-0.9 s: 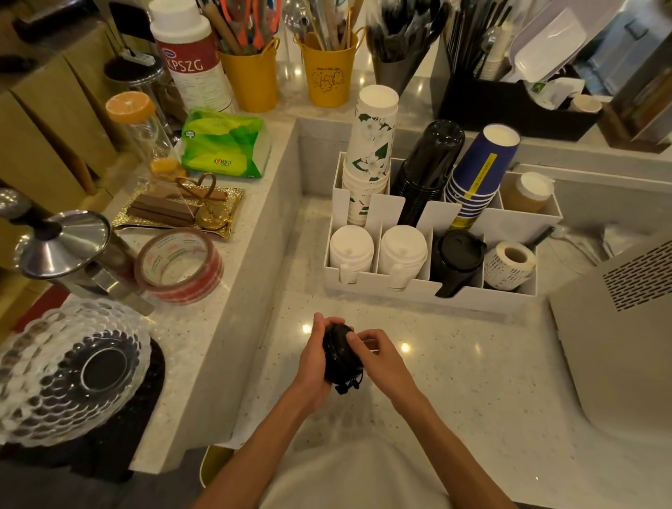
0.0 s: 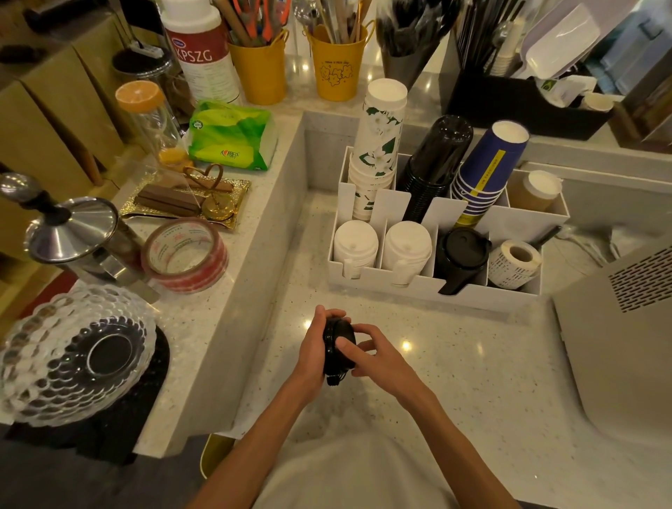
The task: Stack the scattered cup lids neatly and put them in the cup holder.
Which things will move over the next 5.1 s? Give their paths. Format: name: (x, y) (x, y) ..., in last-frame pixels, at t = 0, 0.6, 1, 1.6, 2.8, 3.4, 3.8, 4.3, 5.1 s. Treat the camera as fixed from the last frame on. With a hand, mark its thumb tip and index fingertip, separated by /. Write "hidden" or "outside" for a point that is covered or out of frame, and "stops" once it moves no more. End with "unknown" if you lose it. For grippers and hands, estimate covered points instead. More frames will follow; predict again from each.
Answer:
stack of black cup lids: (338, 349) (338, 349) (337, 346) (365, 360) (457, 249) (455, 250) (456, 250) (464, 248) (463, 251)
left hand: (321, 309)/(346, 316) (327, 308)/(348, 319) (330, 308)/(345, 316) (371, 320)/(384, 315) (371, 246)/(345, 224) stops
right hand: (340, 335)/(349, 323) (337, 338)/(348, 322) (335, 338)/(343, 317) (360, 351)/(365, 337) (458, 266)/(457, 219) (455, 270)/(450, 224) (451, 262)/(457, 221) (458, 271)/(451, 228) (479, 276)/(445, 239)

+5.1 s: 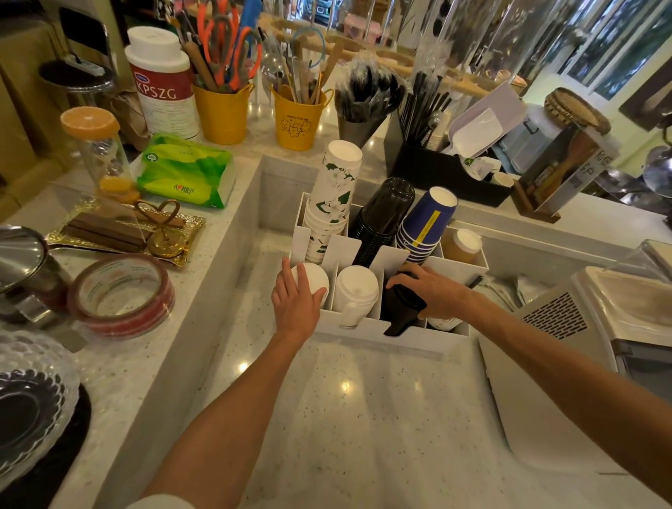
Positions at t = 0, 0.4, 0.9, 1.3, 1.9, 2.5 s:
left hand: (324, 288)/(297, 265) (323, 289)/(298, 266) (324, 290)/(298, 265) (322, 294)/(298, 267) (301, 270)/(284, 253) (283, 284)/(283, 276)
right hand: (419, 319)/(390, 284) (396, 302)/(406, 257) (391, 290)/(417, 274) (390, 292)/(421, 265) (485, 300)/(485, 296) (471, 314)/(455, 311)

